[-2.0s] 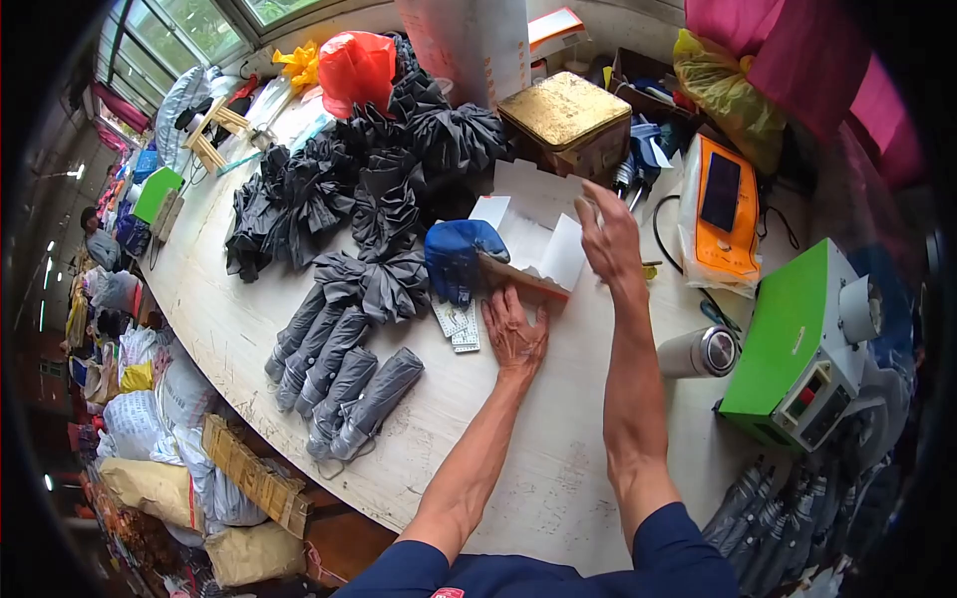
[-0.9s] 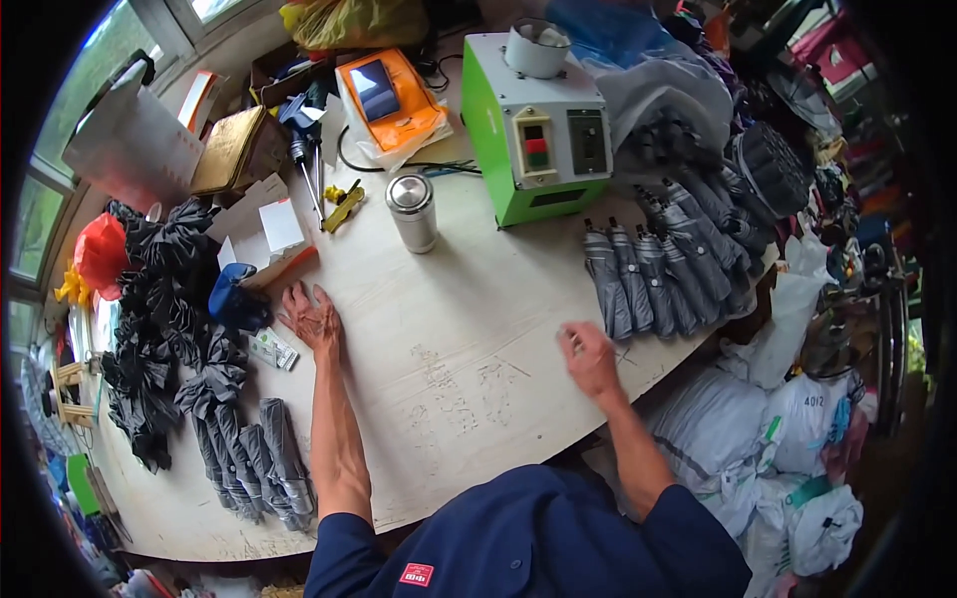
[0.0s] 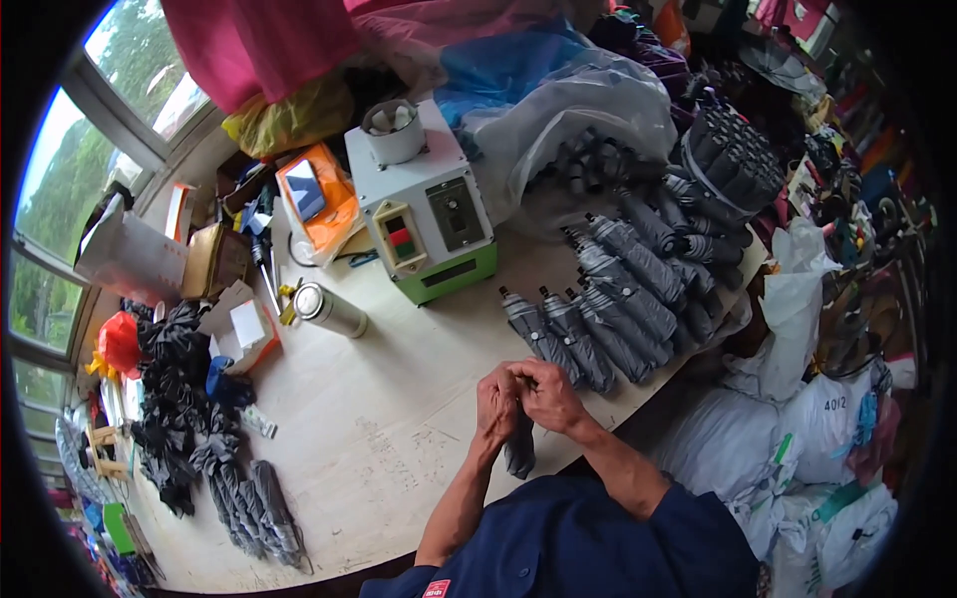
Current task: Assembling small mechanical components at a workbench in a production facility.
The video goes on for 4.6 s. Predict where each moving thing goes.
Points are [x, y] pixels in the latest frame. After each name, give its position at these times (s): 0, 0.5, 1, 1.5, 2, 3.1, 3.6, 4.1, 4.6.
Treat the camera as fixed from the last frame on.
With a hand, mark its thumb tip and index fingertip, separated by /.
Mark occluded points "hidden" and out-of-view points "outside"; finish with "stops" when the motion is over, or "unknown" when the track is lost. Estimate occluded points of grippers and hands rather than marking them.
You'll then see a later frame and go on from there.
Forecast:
folded grey umbrella: [517, 434] [547, 398] [541, 382] [516, 401] [524, 376] [469, 391] [507, 414] [542, 397] [519, 423]
silver umbrella handle with wrist loop: hidden hidden hidden [549, 198] [532, 297] [525, 298] [522, 259] [498, 241] [483, 297]
left hand: [505, 365]/[524, 367] [547, 351]/[560, 362] [532, 341]/[544, 353] [493, 343]/[507, 357] [532, 328]/[537, 336] [473, 351]/[473, 351] [522, 368]/[529, 378] [498, 377]/[531, 370] [503, 350]/[520, 384]
right hand: [508, 374]/[505, 367] [538, 299]/[537, 295] [561, 177]/[575, 183] [550, 214]/[543, 191] [527, 335]/[514, 278] [518, 333]/[508, 279] [542, 264]/[503, 237] [513, 242]/[483, 211] [496, 306]/[464, 281]

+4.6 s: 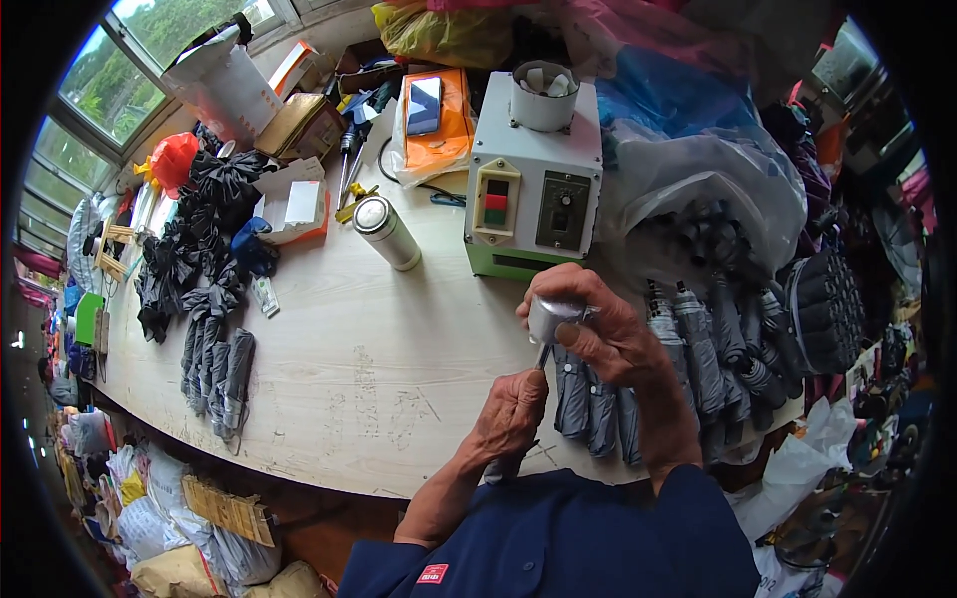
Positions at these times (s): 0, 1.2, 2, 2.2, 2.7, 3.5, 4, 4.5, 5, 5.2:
folded grey umbrella: [511, 446] [540, 404] [490, 443] [503, 445] [397, 475] [337, 536] [386, 554] [413, 549] [412, 582] outside
silver umbrella handle with wrist loop: [555, 318] [561, 315] [550, 324] [542, 361] [372, 345] [309, 437] [348, 467] [358, 498] [332, 529] [322, 536]
left hand: [539, 372]/[534, 410] [558, 368]/[554, 382] [544, 382]/[522, 405] [552, 405]/[540, 429] [405, 403]/[425, 411] [326, 471]/[349, 493] [367, 491]/[376, 488] [385, 532]/[394, 539] [360, 554]/[375, 556] [347, 562]/[358, 562]
right hand: [563, 334]/[545, 290] [562, 311]/[562, 290] [561, 339]/[520, 297] [589, 352]/[583, 344] [366, 330]/[351, 300] [312, 438]/[298, 432] [347, 469]/[334, 464] [365, 502]/[352, 499] [342, 533]/[329, 532] [330, 539]/[321, 540]

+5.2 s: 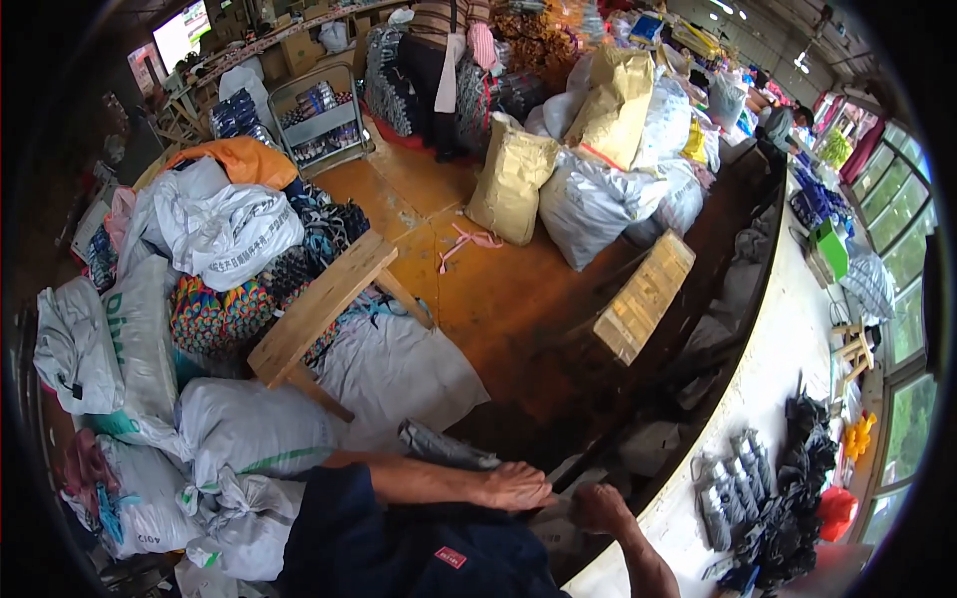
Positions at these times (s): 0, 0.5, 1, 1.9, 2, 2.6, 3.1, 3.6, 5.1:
folded grey umbrella: [467, 456] [496, 480] [484, 427] [470, 426] [470, 427] [531, 361] [567, 365] [568, 366] [541, 384]
silver umbrella handle with wrist loop: [586, 507] [600, 448] [602, 429] [566, 392] [567, 396] [615, 269] [620, 259] [615, 257] [579, 269]
left hand: [549, 500]/[533, 491] [569, 463]/[539, 478] [574, 443]/[549, 446] [536, 413]/[515, 425] [528, 413]/[511, 419] [567, 337]/[559, 331] [618, 317]/[606, 327] [598, 355]/[606, 351] [574, 354]/[560, 369]
right hand: [578, 510]/[584, 499] [592, 456]/[591, 450] [591, 430]/[592, 428] [556, 401]/[555, 392] [556, 397]/[555, 385] [596, 256]/[599, 254] [615, 250]/[615, 252] [605, 256]/[610, 257] [536, 252]/[547, 271]

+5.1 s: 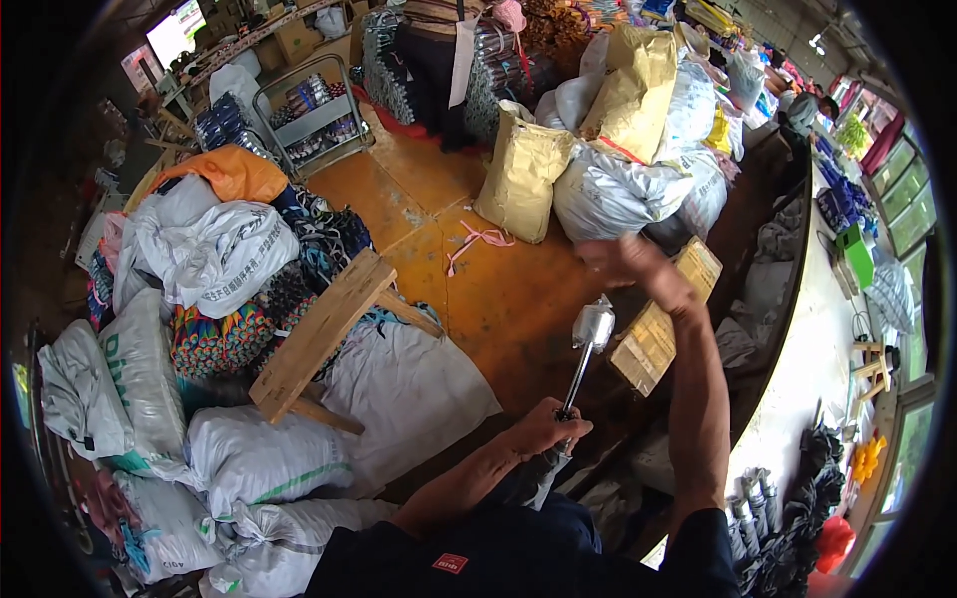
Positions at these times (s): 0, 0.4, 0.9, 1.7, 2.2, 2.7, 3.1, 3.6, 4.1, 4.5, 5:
folded grey umbrella: [546, 463] [552, 460] [557, 456] [571, 453] [611, 484] [631, 559] [659, 593] [705, 565] [705, 565] [705, 565] hidden
silver umbrella handle with wrist loop: [594, 326] [595, 339] [589, 360] [584, 421] [640, 468] [596, 575] [622, 596] [691, 547] [691, 547] [691, 547] hidden
left hand: [584, 425]/[567, 440] [592, 427]/[576, 440] [595, 426]/[581, 441] [589, 443]/[594, 432] [593, 510]/[591, 499] [596, 549]/[626, 546] [565, 567]/[592, 556] [541, 526]/[548, 508] [501, 461]/[501, 440] [498, 402]/[496, 386] [440, 330]/[429, 323]
right hand: [543, 326]/[556, 335] [577, 302]/[566, 312] [556, 334]/[548, 341] [541, 410]/[543, 411] [611, 463]/[611, 460] [573, 569]/[602, 558] [631, 588]/[638, 593] [680, 561]/[682, 563] [636, 559]/[662, 556] [639, 526]/[656, 520] [583, 405]/[587, 414]

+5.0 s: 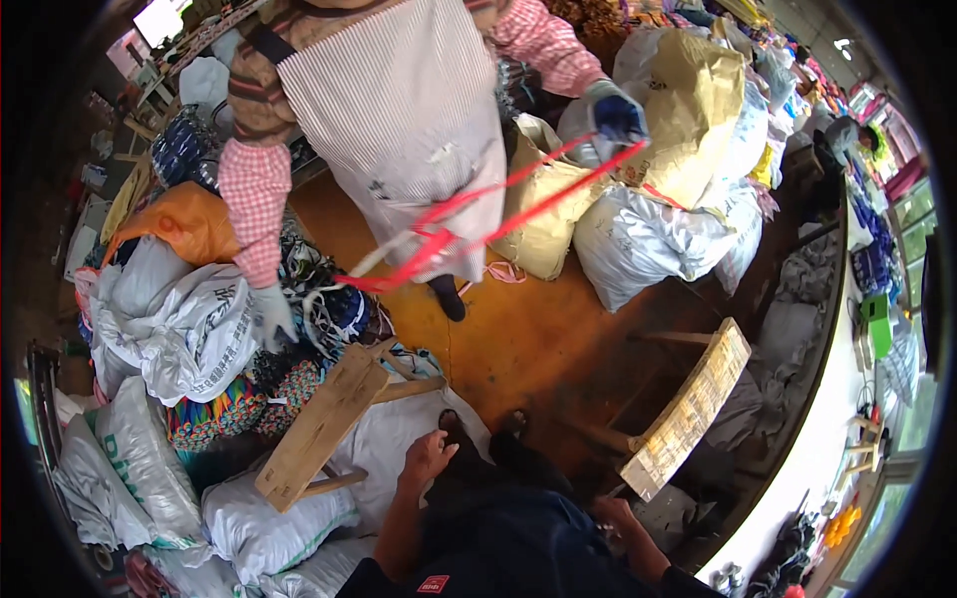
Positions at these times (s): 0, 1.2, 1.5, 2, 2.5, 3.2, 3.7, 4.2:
left hand: [456, 447]/[444, 434] [395, 398]/[349, 401] [392, 404]/[346, 408] [381, 377]/[348, 375] [377, 302]/[368, 296] [389, 141]/[386, 153] [428, 62]/[422, 66] [494, 15]/[491, 9]
right hand: [593, 509]/[595, 517] [569, 479]/[570, 485] [561, 467]/[561, 474] [533, 374]/[534, 383] [509, 273]/[512, 284] [495, 131]/[492, 138] [498, 160]/[502, 167] [522, 110]/[527, 114]

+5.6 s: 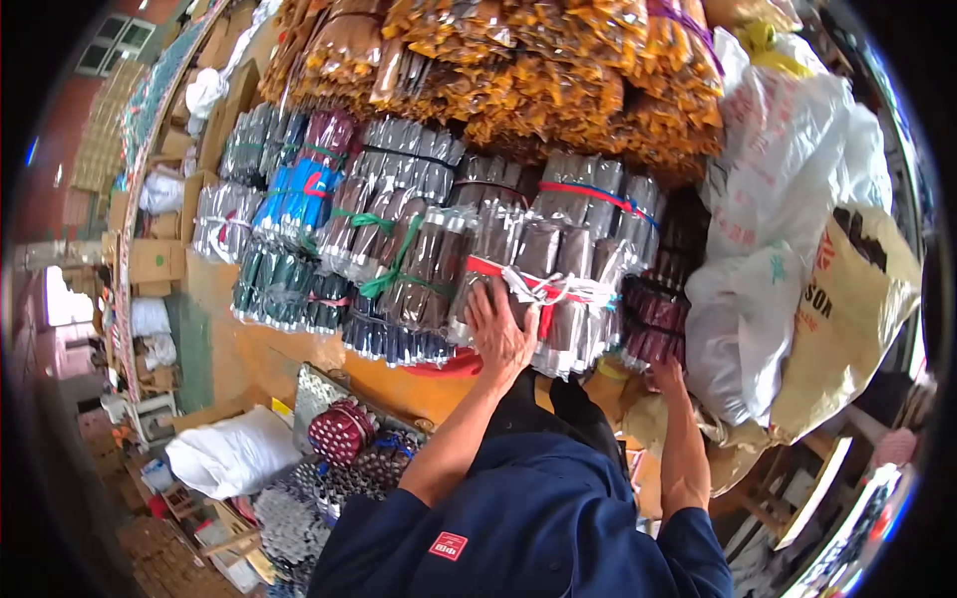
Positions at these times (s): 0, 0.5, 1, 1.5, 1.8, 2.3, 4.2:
left hand: [529, 309]/[494, 280] [507, 324]/[490, 293] [502, 326]/[483, 295] [497, 337]/[474, 307] [499, 337]/[478, 309] [493, 333]/[473, 309] [536, 293]/[514, 246]
right hand: [650, 357]/[657, 356] [632, 357]/[634, 359] [623, 371]/[620, 375] [591, 374]/[589, 381] [624, 366]/[621, 373] [593, 392]/[592, 398] [585, 410]/[582, 415]

